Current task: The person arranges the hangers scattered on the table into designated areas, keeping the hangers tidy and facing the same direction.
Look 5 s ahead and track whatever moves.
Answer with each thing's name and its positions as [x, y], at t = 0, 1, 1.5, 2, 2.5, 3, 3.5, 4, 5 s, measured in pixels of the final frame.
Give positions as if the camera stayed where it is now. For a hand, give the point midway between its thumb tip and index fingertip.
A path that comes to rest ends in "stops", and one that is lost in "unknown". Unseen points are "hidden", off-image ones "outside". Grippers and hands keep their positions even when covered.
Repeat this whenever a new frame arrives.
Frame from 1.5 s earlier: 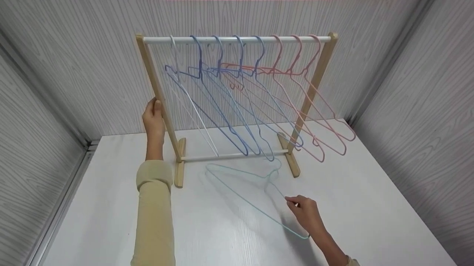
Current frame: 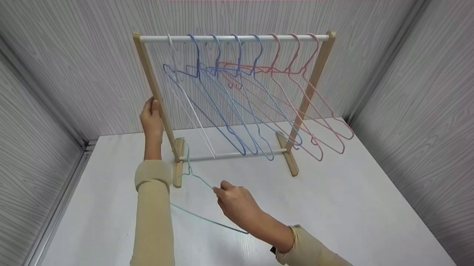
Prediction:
mint green hanger: [190, 178] [190, 122] [188, 116] [182, 77] [169, 77] [165, 81] stops
right hand: [213, 189] [210, 145] [214, 136] [203, 108] [188, 103] [178, 114] [186, 118] [201, 116] [218, 108]

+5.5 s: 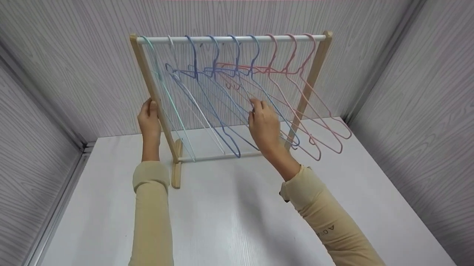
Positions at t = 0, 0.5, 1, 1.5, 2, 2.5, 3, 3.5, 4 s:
right hand: [247, 102] [253, 107] [256, 107] [266, 98] [272, 99] [278, 95] [283, 96] [290, 93] [299, 91]

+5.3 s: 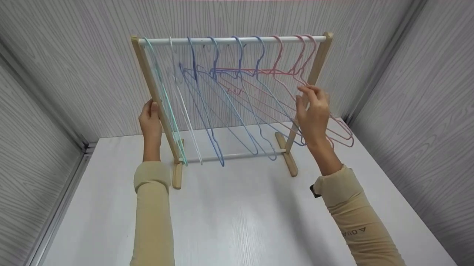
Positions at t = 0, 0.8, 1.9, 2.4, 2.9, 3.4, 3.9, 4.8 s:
right hand: [295, 88] [290, 96] [285, 94] [280, 99] [282, 100] [289, 97] stops

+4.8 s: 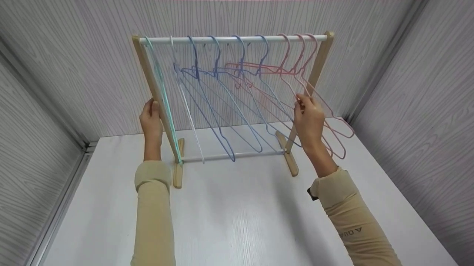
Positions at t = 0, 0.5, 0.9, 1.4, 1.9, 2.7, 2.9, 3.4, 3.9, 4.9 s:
right hand: [293, 96] [266, 102] [259, 115] [265, 114] [265, 111] [281, 103] [284, 102] [279, 100] [243, 118] [252, 119]

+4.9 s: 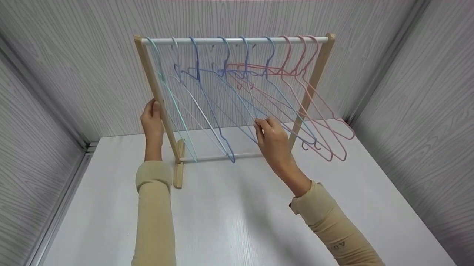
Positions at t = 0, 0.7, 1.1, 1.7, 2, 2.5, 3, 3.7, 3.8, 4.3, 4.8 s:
right hand: [252, 120] [224, 123] [218, 128] [227, 131] [232, 131] [226, 127] [208, 133] [224, 130] stops

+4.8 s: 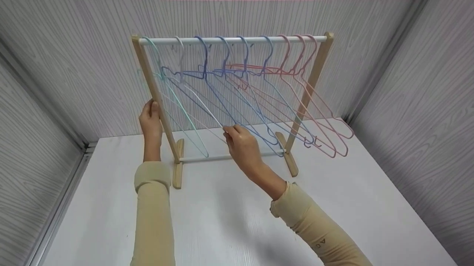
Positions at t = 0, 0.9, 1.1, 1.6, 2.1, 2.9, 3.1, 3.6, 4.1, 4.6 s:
right hand: [222, 129] [193, 132] [198, 135] [202, 135] [224, 130] [340, 112] [338, 119] [335, 123] [337, 119] [341, 122]

